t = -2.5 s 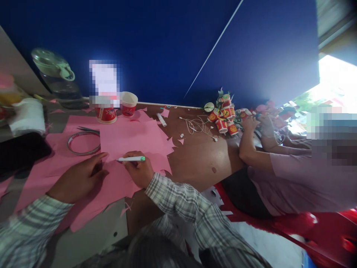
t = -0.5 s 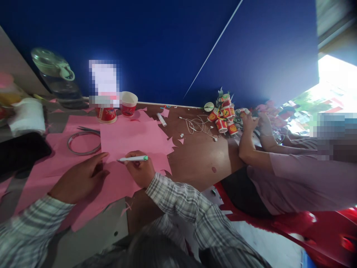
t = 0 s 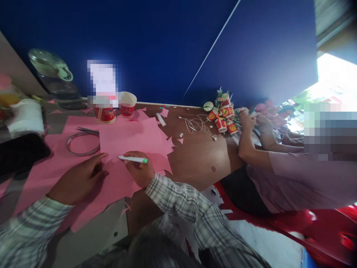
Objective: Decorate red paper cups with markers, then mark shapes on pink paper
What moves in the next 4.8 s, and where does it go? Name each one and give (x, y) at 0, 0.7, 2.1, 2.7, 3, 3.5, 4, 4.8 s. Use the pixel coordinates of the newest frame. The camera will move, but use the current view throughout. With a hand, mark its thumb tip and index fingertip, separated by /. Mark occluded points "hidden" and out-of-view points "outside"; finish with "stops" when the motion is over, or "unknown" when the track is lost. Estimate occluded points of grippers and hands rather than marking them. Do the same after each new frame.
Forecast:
right hand: (126, 161)/(123, 156) (128, 161)/(126, 155) (126, 162)/(121, 161) (124, 163)/(120, 162) (123, 163)/(120, 162) (121, 164)/(118, 162) (123, 163)/(120, 162) (126, 162)/(122, 162)

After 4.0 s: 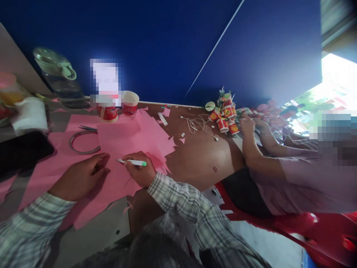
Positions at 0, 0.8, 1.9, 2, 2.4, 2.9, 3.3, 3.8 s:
left hand: (109, 169)/(108, 155) (109, 170)/(108, 158) (108, 169)/(108, 159) (108, 169)/(108, 159) (108, 169)/(108, 159) (108, 169)/(108, 158) (109, 169)/(109, 159) (108, 170)/(108, 165)

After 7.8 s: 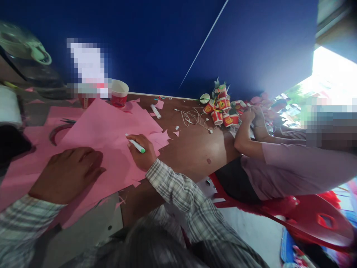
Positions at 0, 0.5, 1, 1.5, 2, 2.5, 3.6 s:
white marker with green end: (136, 144) (141, 139) (136, 144) (135, 148) (134, 148) (131, 150) (128, 150)
pink paper sheet: (100, 147) (103, 148) (75, 139) (74, 140) (74, 140) (73, 143) (72, 144)
left hand: (102, 170)/(99, 161) (107, 176)/(108, 160) (104, 169)/(97, 165) (99, 166)/(102, 156) (99, 167)/(104, 155) stops
right hand: (131, 143)/(128, 138) (134, 138)/(133, 132) (130, 144)/(127, 139) (127, 145)/(125, 148) (126, 146)/(124, 146) (123, 150)/(120, 147) (124, 150)/(119, 146)

